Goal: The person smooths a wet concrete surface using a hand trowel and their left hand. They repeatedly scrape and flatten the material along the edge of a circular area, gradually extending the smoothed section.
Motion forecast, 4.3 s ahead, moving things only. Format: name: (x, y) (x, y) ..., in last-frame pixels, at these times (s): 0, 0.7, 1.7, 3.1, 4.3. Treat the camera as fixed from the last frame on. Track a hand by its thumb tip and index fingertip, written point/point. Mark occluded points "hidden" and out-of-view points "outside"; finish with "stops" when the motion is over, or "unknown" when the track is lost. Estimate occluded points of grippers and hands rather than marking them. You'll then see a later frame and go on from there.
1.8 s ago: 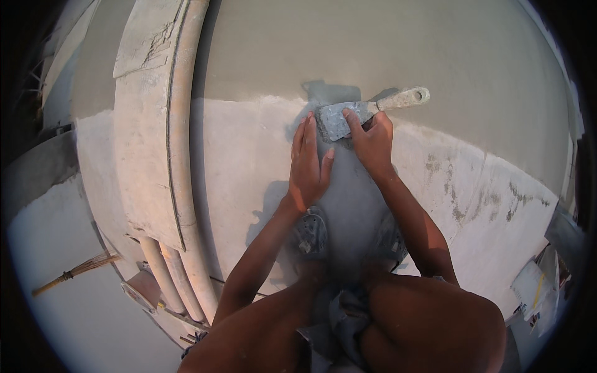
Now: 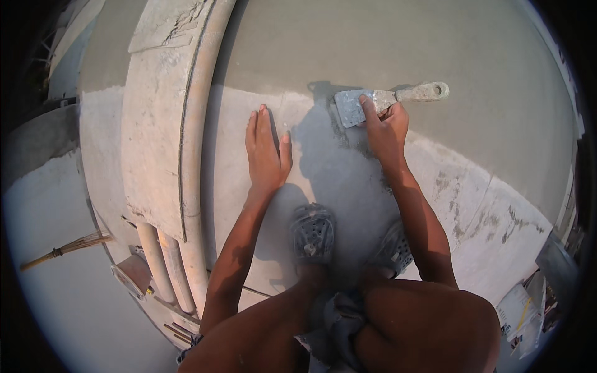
metal putty knife with pale handle: (387, 99) (394, 98) (373, 95) (351, 80) (437, 217)
right hand: (367, 94)/(379, 113) (361, 92)/(371, 112) (338, 95)/(352, 113) (314, 84)/(328, 98) (428, 204)/(427, 224)

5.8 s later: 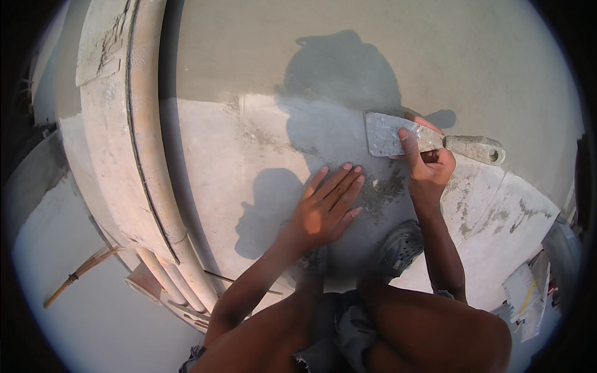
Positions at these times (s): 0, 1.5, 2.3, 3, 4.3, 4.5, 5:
metal putty knife with pale handle: (429, 140) (436, 151) (462, 160) (497, 109) (321, 129) (317, 123) (308, 114)
left hand: (354, 210)/(360, 178) (326, 186)/(314, 150) (358, 241)/(359, 212) (279, 161)/(255, 129) (251, 166)/(227, 135) (249, 160)/(226, 130) (244, 159)/(224, 129)
right hand: (402, 134)/(408, 121) (414, 144)/(423, 166) (452, 147)/(447, 162) (437, 163)/(480, 167) (299, 112)/(308, 130) (289, 109)/(298, 131) (281, 101)/(290, 126)

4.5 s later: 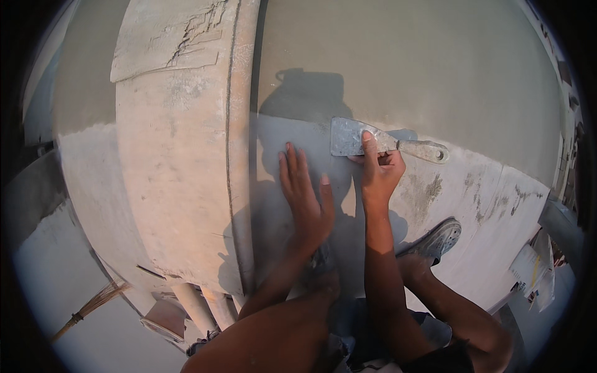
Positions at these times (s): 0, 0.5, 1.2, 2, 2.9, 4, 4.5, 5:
metal putty knife with pale handle: (386, 143) (380, 136) (345, 115) (361, 130) (311, 112) (297, 123) (338, 124) (341, 126)
right hand: (366, 132)/(366, 151) (359, 124)/(361, 146) (317, 111)/(323, 129) (339, 118)/(336, 137) (291, 111)/(298, 135) (275, 129)/(289, 145) (309, 119)/(313, 138) (310, 120)/(311, 147)

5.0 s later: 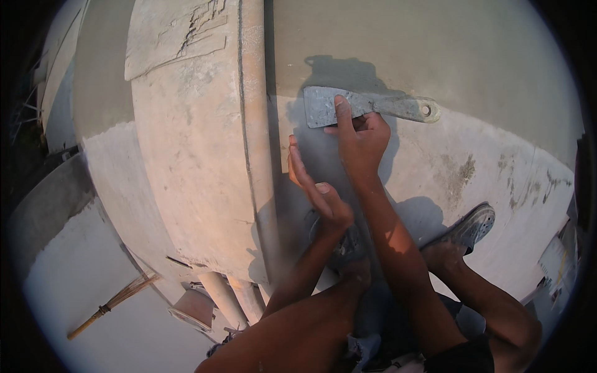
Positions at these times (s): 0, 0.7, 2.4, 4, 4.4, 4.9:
metal putty knife with pale handle: (368, 104) (406, 119) (361, 107) (317, 103) (292, 95) (291, 95)
right hand: (334, 99)/(338, 128) (386, 105)/(384, 120) (332, 101)/(336, 121) (288, 108)/(302, 134) (274, 102)/(281, 119) (274, 103)/(283, 121)

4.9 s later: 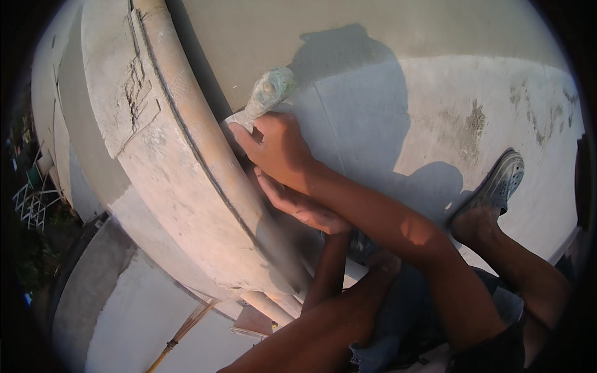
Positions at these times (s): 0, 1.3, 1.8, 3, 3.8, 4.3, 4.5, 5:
metal putty knife with pale handle: (250, 112) outside hidden outside (91, 263) (134, 205) (140, 199) (143, 194)
left hand: (288, 211)/(258, 175) (384, 201)/(371, 180) (396, 303)/(379, 273) outside (91, 252)/(97, 246) (130, 212)/(121, 199) (144, 210)/(128, 196) (143, 207)/(128, 194)
right hand: (236, 128)/(254, 140) outside unknown

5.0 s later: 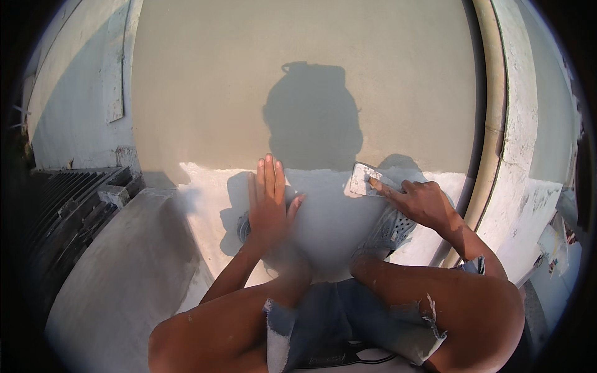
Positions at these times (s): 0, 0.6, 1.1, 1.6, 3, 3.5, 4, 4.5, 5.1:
metal putty knife with pale handle: (386, 185) (390, 173) (370, 172) (347, 172) (258, 165) (226, 179) (337, 170) (389, 189) (381, 188)
left hand: (299, 199)/(276, 167) (304, 194)/(277, 160) (306, 197)/(278, 161) (303, 199)/(267, 161) (227, 197)/(203, 180) (214, 215)/(186, 200) (275, 190)/(241, 165) (301, 206)/(276, 175) unknown
right hand: (399, 201)/(375, 186) (394, 184)/(375, 171) (377, 184)/(352, 170) (353, 185)/(327, 170) (265, 178)/(238, 162) (241, 182)/(215, 178) (344, 187)/(321, 166) (389, 203)/(372, 182) (383, 203)/(367, 181)

